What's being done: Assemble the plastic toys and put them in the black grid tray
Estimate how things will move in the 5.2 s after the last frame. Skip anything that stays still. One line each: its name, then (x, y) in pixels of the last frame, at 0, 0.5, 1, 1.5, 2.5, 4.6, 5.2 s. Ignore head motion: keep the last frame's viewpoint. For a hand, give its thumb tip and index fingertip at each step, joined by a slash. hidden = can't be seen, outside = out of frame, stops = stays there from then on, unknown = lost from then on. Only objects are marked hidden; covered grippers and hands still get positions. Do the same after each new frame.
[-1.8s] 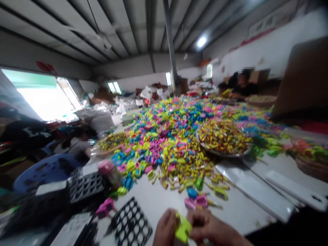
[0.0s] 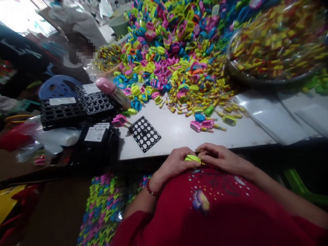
yellow-green plastic toy: (193, 159) (200, 167) (203, 170) (201, 173) (178, 144) (162, 116) (163, 115)
black grid tray: (145, 133) (145, 133) (145, 133) (145, 133) (142, 134) (178, 136) (178, 139)
blue plastic toy: (199, 118) (199, 118) (199, 118) (199, 118) (199, 118) (199, 118) (174, 116)
magenta plastic toy: (120, 121) (120, 121) (120, 121) (120, 121) (120, 121) (120, 121) (161, 119)
left hand: (200, 165)/(198, 162) (207, 176)/(201, 172) (208, 177)/(207, 175) (210, 180)/(205, 178) (157, 136)/(157, 135) (183, 143)/(180, 134) (164, 122)/(162, 108)
right hand: (201, 158)/(196, 156) (202, 167)/(205, 169) (207, 167)/(210, 172) (207, 176)/(211, 177) (187, 148)/(190, 152) unknown

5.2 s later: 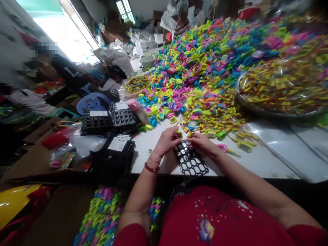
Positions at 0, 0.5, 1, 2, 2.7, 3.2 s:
blue plastic toy: (191, 135) (187, 133) (185, 133) (182, 131) (183, 133) hidden
pink plastic toy: (222, 148) (222, 148) (222, 148) (205, 133) (191, 135) (188, 135)
left hand: (181, 139)/(180, 127) (180, 140)/(180, 131) (183, 140)/(183, 128) (184, 138)/(185, 129) (185, 140)/(186, 131) (187, 141)/(193, 129)
right hand: (186, 139)/(187, 140) (185, 140)/(185, 141) (185, 141)/(182, 140) (200, 142)/(200, 142) (190, 141)/(190, 141) (190, 140)/(188, 141)

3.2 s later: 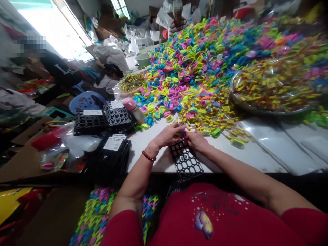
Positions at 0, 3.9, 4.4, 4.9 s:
shiny black pouch: hidden hidden outside (77, 203)
left hand: (183, 139)/(188, 127) outside outside (22, 225)/(22, 225)

